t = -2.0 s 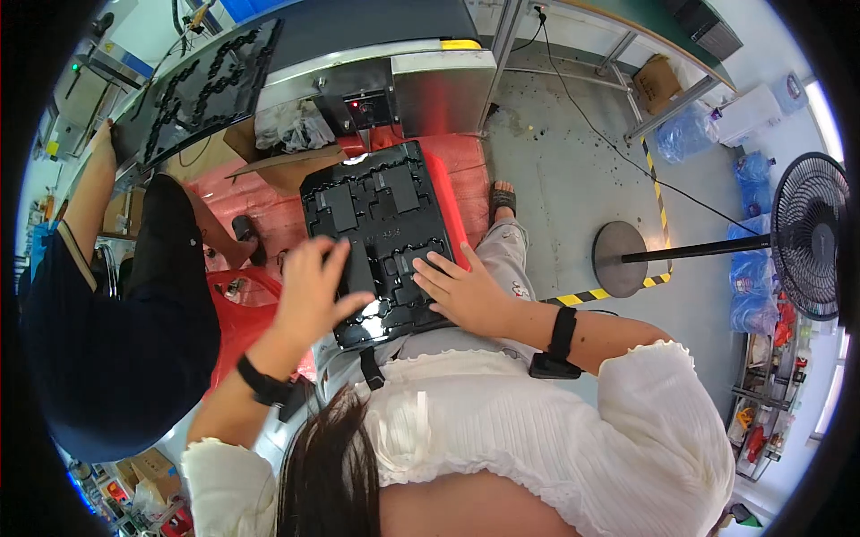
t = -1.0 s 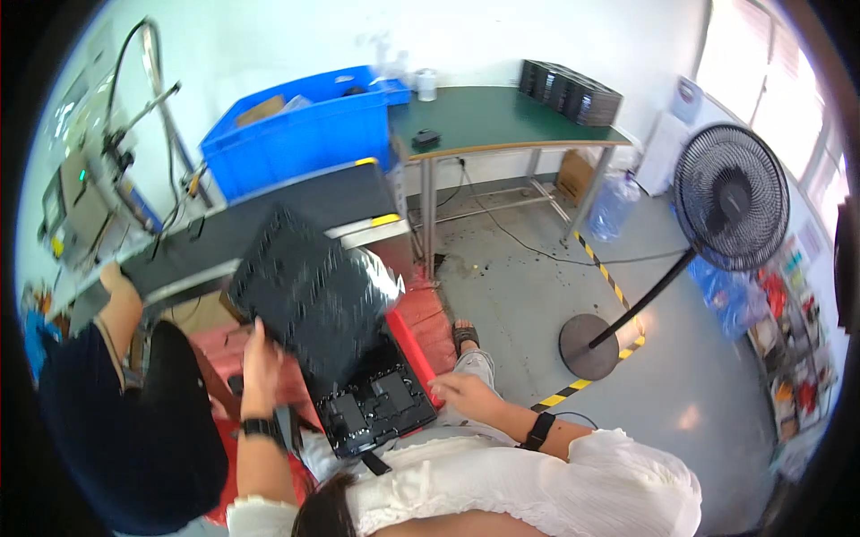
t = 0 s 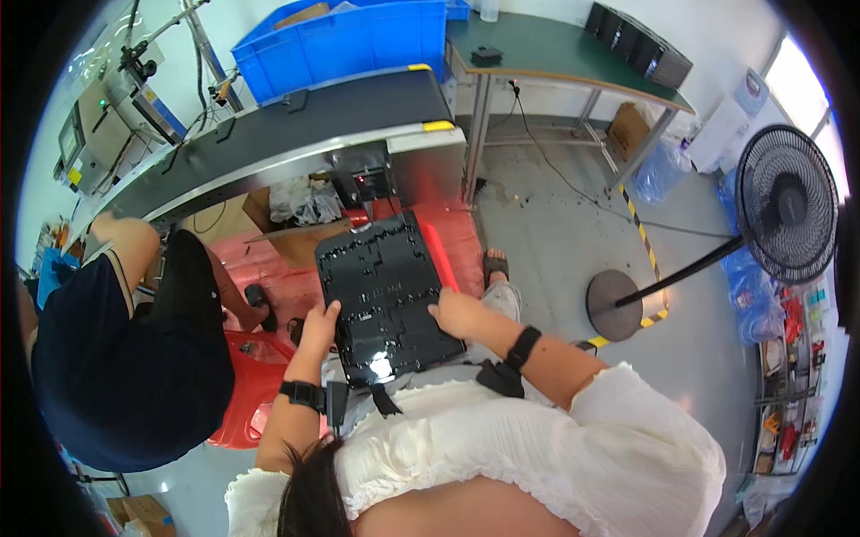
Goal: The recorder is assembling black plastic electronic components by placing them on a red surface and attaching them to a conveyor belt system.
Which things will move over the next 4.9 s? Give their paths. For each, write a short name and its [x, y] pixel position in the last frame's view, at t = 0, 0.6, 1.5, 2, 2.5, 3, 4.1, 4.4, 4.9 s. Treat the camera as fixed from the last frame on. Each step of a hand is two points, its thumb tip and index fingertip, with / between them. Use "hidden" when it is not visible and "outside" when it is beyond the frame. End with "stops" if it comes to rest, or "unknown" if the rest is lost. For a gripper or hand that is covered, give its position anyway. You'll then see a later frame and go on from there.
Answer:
black plastic tray: hidden hidden [156, 186] [156, 186] [156, 186] [156, 186] [156, 186] [338, 199] [381, 299]
flat black plastic component: [296, 101] [296, 101] [405, 249] [392, 244] [392, 244] [392, 244] [392, 244] hidden hidden
flat black plastic component: [224, 130] [224, 130] [343, 263] [343, 266] [344, 258] [344, 258] [344, 258] hidden hidden
flat black plastic component: [171, 160] [171, 160] [171, 160] [171, 160] [345, 96] [393, 267] [426, 320] hidden hidden
flat black plastic component: hidden hidden [212, 124] [212, 124] [252, 116] [291, 119] [360, 326] hidden hidden
left hand: [335, 303]/[337, 305] [264, 136]/[262, 117] [349, 266]/[340, 220] [356, 290]/[354, 263] [243, 118]/[249, 91] [293, 131]/[294, 111] [382, 355]/[365, 321] [287, 296]/[290, 282] [327, 319]/[314, 303]
right hand: [430, 309]/[445, 304] [382, 64]/[377, 48] [399, 284]/[380, 252] [374, 244]/[379, 233] [345, 103]/[343, 84] [390, 264]/[379, 248] [341, 186]/[307, 148] [341, 292]/[336, 279] [402, 349]/[390, 316]

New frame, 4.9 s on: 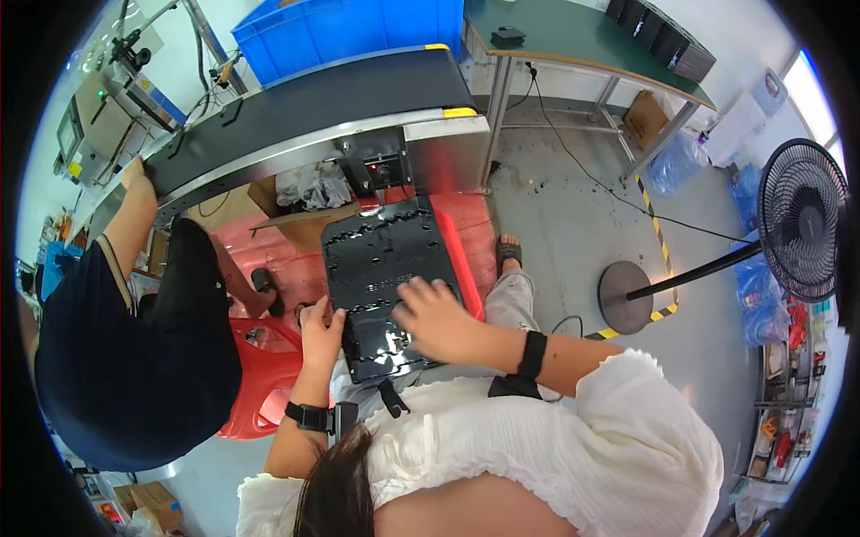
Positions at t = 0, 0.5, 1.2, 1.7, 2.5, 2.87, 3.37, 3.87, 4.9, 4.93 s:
flat black plastic component: [231, 113] [231, 113] [231, 113] [370, 61] [456, 67] [409, 158] [414, 237] [404, 225] [408, 244] [408, 244]
flat black plastic component: [176, 144] [176, 144] [176, 144] [263, 95] [340, 91] [345, 225] [351, 260] [345, 236] [356, 256] [356, 256]
flat black plastic component: hidden [99, 216] [99, 216] [99, 216] [99, 216] [99, 216] [99, 216] [99, 216] [435, 317] [435, 317]
flat black plastic component: hidden hidden hidden [166, 156] [166, 156] [166, 156] [166, 156] [166, 156] [364, 311] [370, 325]
left hand: [336, 310]/[322, 293] [354, 307]/[350, 303] [366, 376]/[373, 323] [283, 88]/[283, 78] [363, 106]/[348, 78] [367, 256]/[354, 211] [370, 293]/[364, 264] [348, 243]/[349, 214] [383, 327]/[367, 273] [386, 338]/[370, 288]
right hand: [414, 343]/[401, 309] [441, 329]/[422, 305] [449, 146]/[439, 140] [421, 72]/[403, 48] [460, 74]/[457, 62] [425, 176]/[415, 142] [434, 283]/[415, 263] [430, 255]/[413, 237] [449, 331]/[461, 347] [446, 332]/[459, 342]

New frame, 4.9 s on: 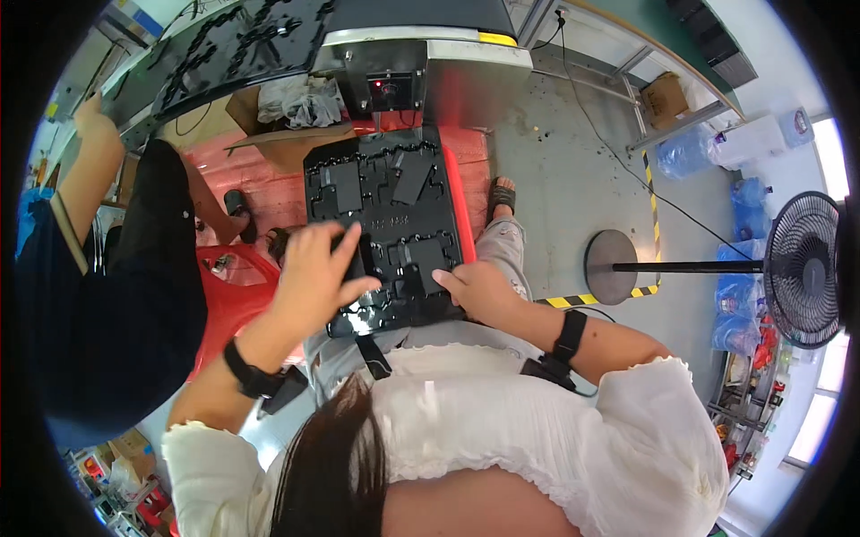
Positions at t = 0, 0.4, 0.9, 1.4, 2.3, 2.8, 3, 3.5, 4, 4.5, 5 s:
black plastic tray: [245, 48] [245, 48] [365, 15] [355, 62] [346, 246] [378, 220] stops
flat black plastic component: [413, 177] [413, 177] [405, 168] [404, 180] [427, 166] hidden hidden hidden hidden hidden hidden
flat black plastic component: hidden [169, 44] [169, 44] [169, 44] [169, 44] [169, 44] outside [410, 131] [394, 160] [427, 166] [427, 166]
flat black plastic component: hidden [108, 86] [108, 86] [108, 86] [108, 86] [108, 86] [108, 86] outside [308, 172] [332, 178] [350, 156]
left hand: [371, 284]/[358, 224] [386, 305]/[371, 262] [334, 29]/[365, 63] [243, 85]/[261, 81] [247, 240]/[263, 237] [300, 227]/[291, 221] [282, 147]/[278, 147] outside [326, 193]/[314, 158] [350, 191]/[340, 161] [363, 175]/[357, 128]
right hand: [436, 280]/[449, 292] [429, 302]/[418, 262] [409, 189]/[413, 160] [412, 200]/[400, 177] [435, 174]/[433, 155] outside outside [421, 123]/[447, 147] [412, 179]/[436, 154] [440, 171]/[462, 171] outside/[494, 2]

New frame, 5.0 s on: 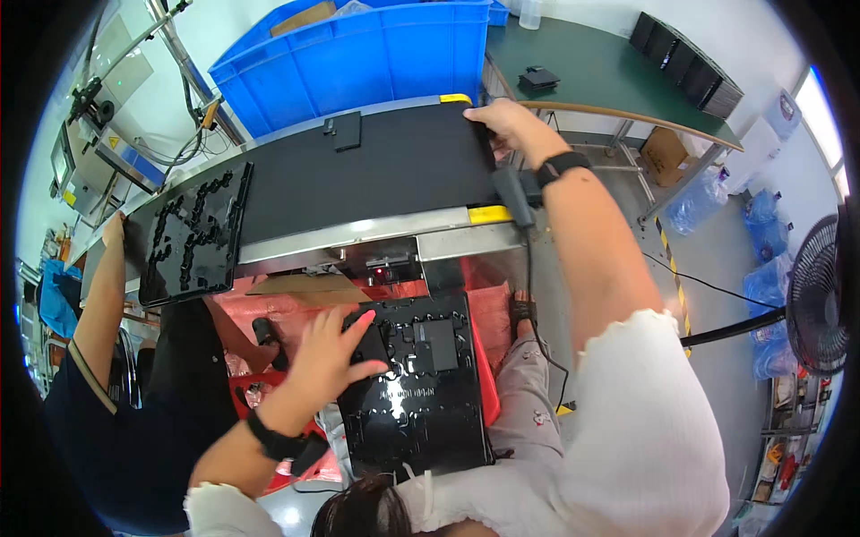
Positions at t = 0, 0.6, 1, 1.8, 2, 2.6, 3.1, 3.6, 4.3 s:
black plastic tray: [196, 234] [196, 234] [196, 234] [196, 234] [390, 220] [580, 417] [463, 424] [409, 388] [405, 392]
flat black plastic component: [481, 130] [478, 369] [449, 441] [451, 423] [451, 423] [451, 423] hidden hidden hidden
flat black plastic component: [345, 130] [407, 123] [383, 425] [393, 417] [394, 422] [394, 422] [394, 422] hidden hidden
flat black plastic component: hidden hidden hidden [137, 363] [137, 363] [137, 363] [137, 363] [137, 363] [403, 128]
flat black plastic component: hidden hidden hidden [111, 331] [111, 331] [111, 331] [111, 331] [111, 331] [308, 136]
left hand: [381, 357]/[368, 312] [427, 138]/[410, 110] [394, 449]/[391, 414] [379, 429]/[384, 413] [390, 401]/[390, 376] [374, 363]/[351, 331] [334, 359]/[338, 341] [349, 377]/[325, 352] [328, 134]/[321, 101]
right hand: [468, 111]/[481, 125] [501, 381]/[475, 359] [461, 453]/[452, 437] [465, 359]/[428, 336] [509, 225]/[479, 162] [687, 376]/[691, 348] [462, 452]/[470, 429] [397, 299]/[395, 272] [435, 131]/[433, 101]

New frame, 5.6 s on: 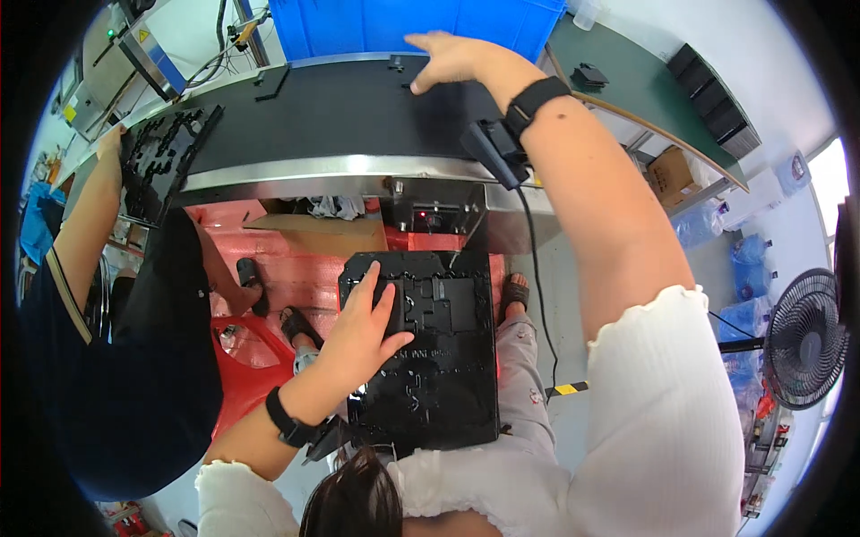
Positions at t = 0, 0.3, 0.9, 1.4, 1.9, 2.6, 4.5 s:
black plastic tray: [164, 158] [164, 158] [164, 158] [164, 158] [348, 132] [414, 353] [420, 347]
flat black plastic component: [410, 68] [454, 66] [457, 385] [468, 385] [473, 392] hidden hidden
flat black plastic component: [270, 83] [289, 95] [346, 134] [401, 401] [403, 398] hidden hidden
flat black plastic component: hidden hidden hidden hidden hidden [286, 99] [457, 302]
flat black plastic component: hidden hidden hidden hidden hidden [197, 113] [384, 103]
left hand: [404, 335]/[391, 286] [334, 101]/[338, 64] [379, 168]/[365, 102] [409, 423]/[399, 386] [394, 399]/[386, 373] [338, 338]/[341, 321] [401, 129]/[395, 77]
right hand: [416, 82]/[409, 42] [465, 88]/[463, 52] [468, 417]/[460, 382] [479, 399]/[474, 387] [443, 208]/[401, 167] [476, 359]/[494, 326] [463, 336]/[444, 289]

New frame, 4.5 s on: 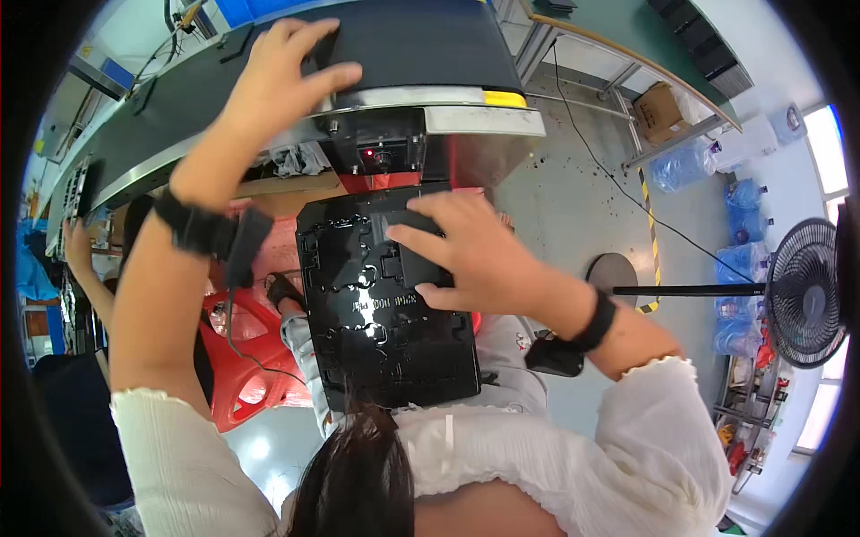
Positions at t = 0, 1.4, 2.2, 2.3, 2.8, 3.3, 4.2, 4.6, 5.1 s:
black plastic tray: [73, 195] [73, 195] [73, 195] [73, 195] [73, 195] [322, 324] [395, 312] [381, 308] [388, 296]
flat black plastic component: [322, 50] [351, 254] [351, 254] [351, 254] [351, 254] hidden hidden hidden hidden
flat black plastic component: [235, 43] [422, 133] [438, 338] [441, 347] [448, 345] hidden hidden hidden hidden
flat black plastic component: [144, 94] [274, 34] [369, 365] [366, 369] [376, 359] hidden hidden hidden hidden
flat black plastic component: hidden hidden hidden hidden hidden [171, 85] [171, 85] [171, 85] outside
flat black plastic component: hidden hidden hidden hidden hidden [101, 144] [101, 144] [101, 144] [293, 24]
left hand: [341, 72]/[331, 21] [275, 44]/[277, 15] [386, 385]/[372, 345] [380, 390]/[366, 350] [388, 393]/[377, 351] [241, 303]/[245, 268] [327, 300]/[320, 292] [313, 308]/[299, 298] [292, 34]/[293, 3]
right hand: [429, 285]/[401, 235] [449, 105]/[417, 80] [467, 366]/[442, 359] [469, 366]/[445, 362] [339, 108]/[300, 62] [418, 466]/[373, 436] [444, 305]/[423, 273] [358, 116]/[339, 88] [421, 1]/outside

